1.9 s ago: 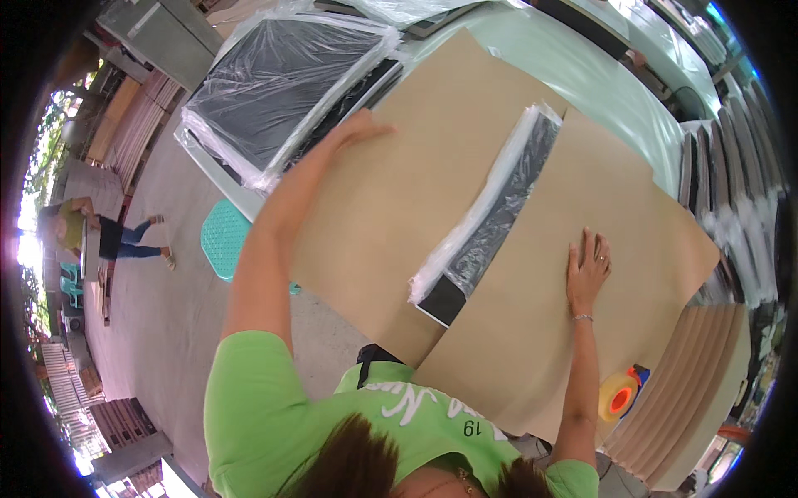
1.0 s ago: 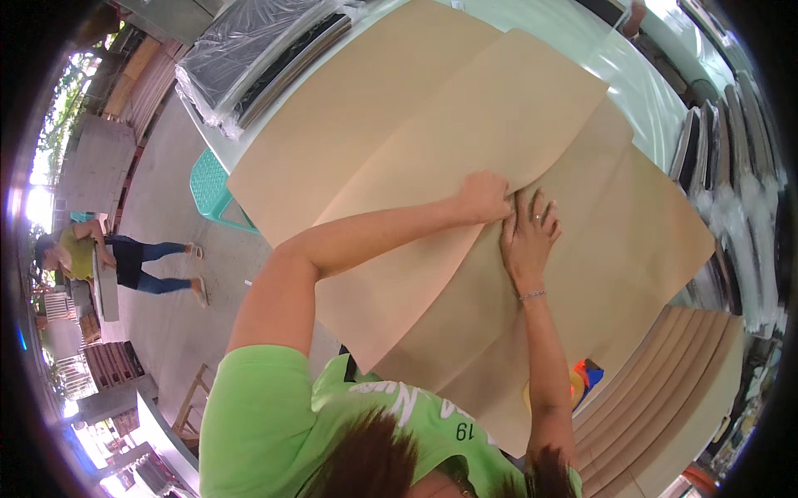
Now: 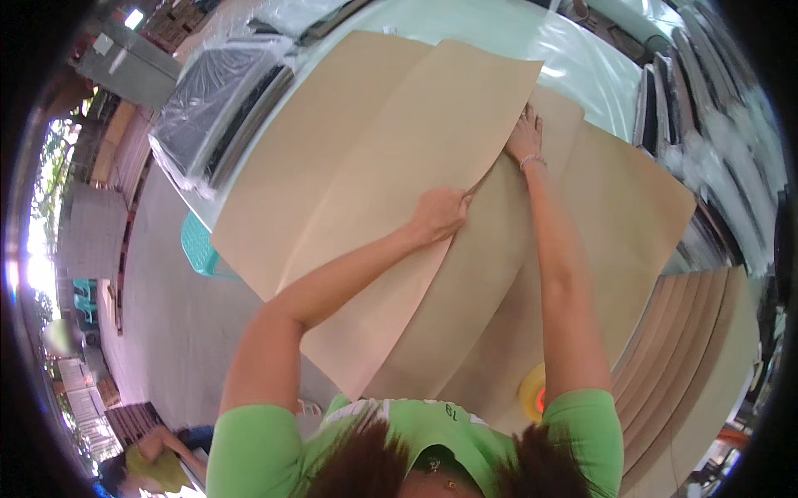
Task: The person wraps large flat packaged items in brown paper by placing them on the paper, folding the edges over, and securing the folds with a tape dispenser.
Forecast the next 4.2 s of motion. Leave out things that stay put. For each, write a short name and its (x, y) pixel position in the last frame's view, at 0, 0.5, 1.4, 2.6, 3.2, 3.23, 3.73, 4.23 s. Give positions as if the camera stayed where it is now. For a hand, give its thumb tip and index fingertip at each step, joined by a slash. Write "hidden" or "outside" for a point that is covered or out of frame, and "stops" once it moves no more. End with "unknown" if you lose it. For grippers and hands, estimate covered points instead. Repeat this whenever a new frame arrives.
brown wrapping paper sheet: (436, 224) (422, 241) (404, 230) (406, 204) (427, 215) stops
blue and orange tape dispenser: (535, 395) (535, 395) (457, 258) (444, 215) (483, 186) (485, 185) (493, 193) (390, 410)
left hand: (472, 198)/(460, 206) (458, 220)/(451, 213) (462, 224)/(456, 209) (508, 183)/(506, 186) (526, 136)/(530, 130) (526, 134)/(532, 126) (511, 148)/(530, 152) (512, 145)/(529, 136)
right hand: (505, 123)/(514, 100) (571, 393)/(594, 377) (454, 266)/(486, 252) (440, 222)/(469, 201) (494, 162)/(509, 156) (495, 162)/(508, 156) (500, 157)/(511, 170) (399, 387)/(420, 383)

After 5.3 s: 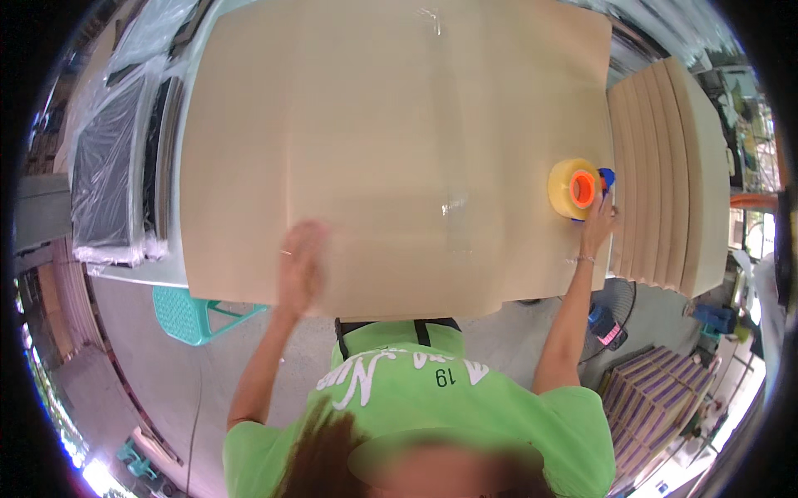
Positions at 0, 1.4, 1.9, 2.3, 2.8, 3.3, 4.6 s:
brown wrapping paper sheet: (397, 143) (390, 177) (388, 182) (392, 177) (394, 185) (400, 173) (398, 166)
left hand: (318, 267)/(327, 236) (307, 294)/(301, 264) (317, 306)/(332, 271) (316, 303)/(334, 275) (314, 307)/(339, 277) (367, 335)/(367, 316) (372, 171)/(371, 139)
right hand: (592, 193)/(605, 188) (494, 275)/(499, 256) (469, 284)/(454, 268) (473, 287)/(459, 269) (474, 286)/(459, 272) (416, 327)/(409, 308) (451, 134)/(449, 104)

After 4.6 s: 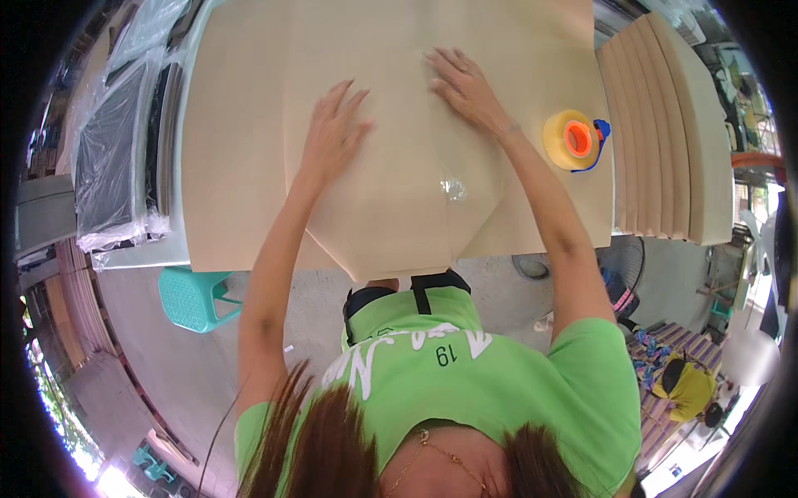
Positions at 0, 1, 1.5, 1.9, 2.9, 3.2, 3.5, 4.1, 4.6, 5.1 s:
brown wrapping paper sheet: (393, 124) (372, 110) (369, 120) (370, 113) (392, 102) (391, 101) (392, 107) (388, 102) (371, 109) (377, 101)
left hand: (366, 124)/(364, 95) (392, 207)/(392, 163) (326, 235)/(323, 206) (349, 249)/(350, 216) (345, 186)/(337, 183) (349, 175)/(343, 173) (350, 173)/(343, 173) (347, 174)/(346, 168) (306, 206)/(323, 199) (380, 217)/(383, 180)
right hand: (440, 88)/(437, 60) (406, 204)/(403, 152) (412, 206)/(402, 150) (411, 205)/(401, 151) (458, 183)/(462, 172) (463, 180)/(469, 168) (497, 198)/(490, 168) (456, 175)/(466, 168) (455, 171)/(462, 167) (454, 166)/(463, 164)

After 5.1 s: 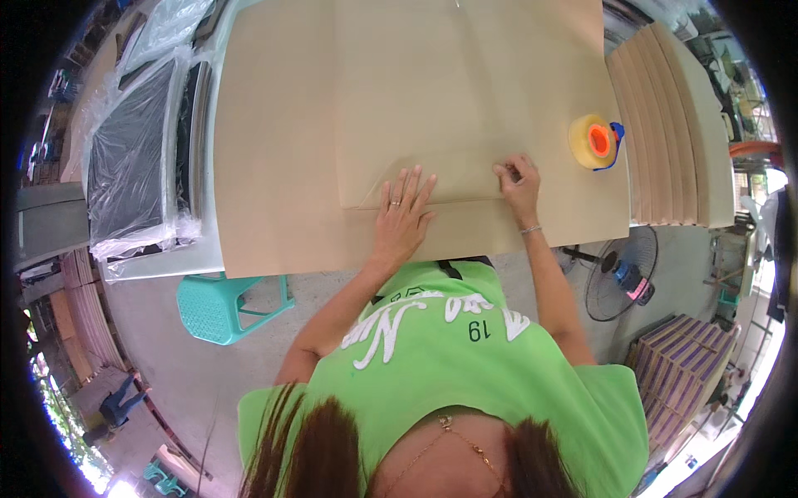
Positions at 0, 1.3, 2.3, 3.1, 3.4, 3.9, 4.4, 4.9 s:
brown wrapping paper sheet: (424, 106) (456, 102) (445, 101) (457, 112) (451, 113) (438, 84) (411, 88) (418, 81)
blue and orange tape dispenser: (596, 142) (367, 141) (481, 149) (576, 159) (573, 154) (603, 147) stops
left hand: (429, 216)/(434, 181) (408, 160)/(375, 164) (404, 174)/(371, 183) (454, 170)/(425, 192) (470, 161)/(442, 166) (356, 150)/(332, 145) (315, 171)/(310, 163) (338, 49)/(344, 49)
right hand: (495, 168)/(503, 165) (349, 148)/(321, 131) (450, 154)/(440, 142) (579, 163)/(562, 148) (558, 154)/(541, 148) (615, 135)/(603, 127) (551, 147)/(552, 133) (472, 176)/(489, 159)

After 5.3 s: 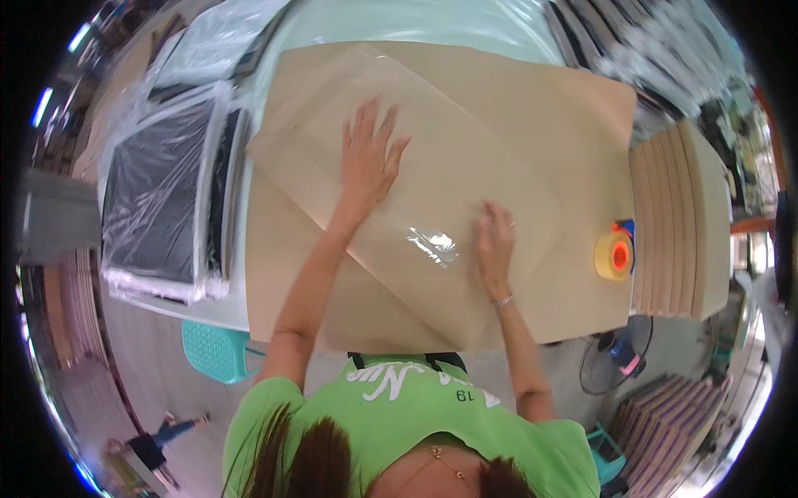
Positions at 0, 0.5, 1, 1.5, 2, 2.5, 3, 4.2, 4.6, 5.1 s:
brown wrapping paper sheet: (405, 187) (389, 202) (412, 201) (414, 222) (418, 231) (415, 239) (414, 222) (412, 233) (410, 226) (413, 221)
left hand: (411, 144)/(400, 114) (368, 165)/(357, 144) (354, 238)/(322, 231) (317, 217)/(316, 196) (309, 310)/(343, 288) (312, 284)/(344, 256) (346, 289)/(320, 268) (356, 332)/(371, 305) (410, 347)/(410, 330) (417, 329)/(417, 316)
right hand: (481, 220)/(483, 201) (472, 141)/(477, 125) (503, 161)/(508, 155) (512, 250)/(515, 233) (513, 294)/(481, 277) (518, 268)/(488, 263) (492, 281)/(519, 260) (476, 331)/(465, 311) (478, 323)/(469, 311) (485, 315)/(476, 307)

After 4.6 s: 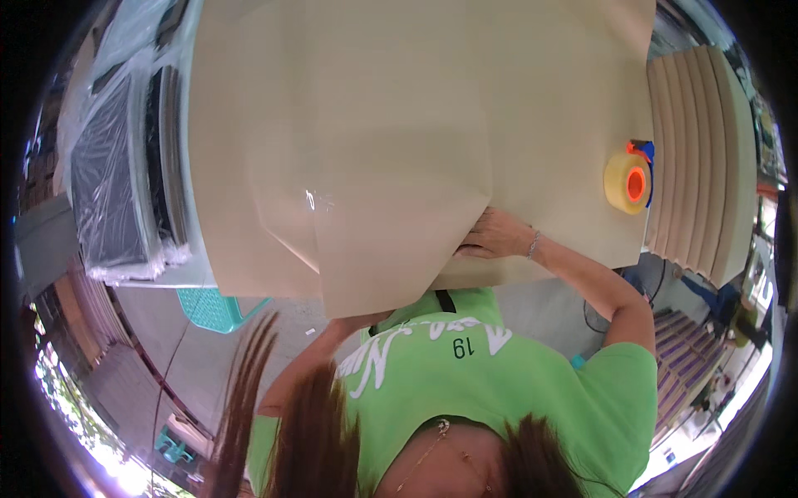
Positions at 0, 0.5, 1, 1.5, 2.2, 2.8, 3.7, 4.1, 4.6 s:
brown wrapping paper sheet: (368, 143) (366, 138) (370, 145) (378, 150) (364, 152) (352, 185) (370, 130) (373, 141) (373, 136)
left hand: (382, 285)/(383, 264) (389, 263)/(390, 246) (397, 256)/(413, 238) (392, 244)/(406, 223) (420, 219)/(431, 197) (412, 262)/(434, 261) (318, 262)/(322, 229) (315, 273)/(329, 242) (358, 306)/(356, 280)
right hand: (459, 255)/(448, 239) (467, 244)/(454, 235) (471, 242)/(457, 232) (466, 241)/(455, 227) (439, 235)/(473, 205) (469, 244)/(466, 231) (455, 238)/(439, 216) (446, 253)/(429, 238) (405, 301)/(387, 280)

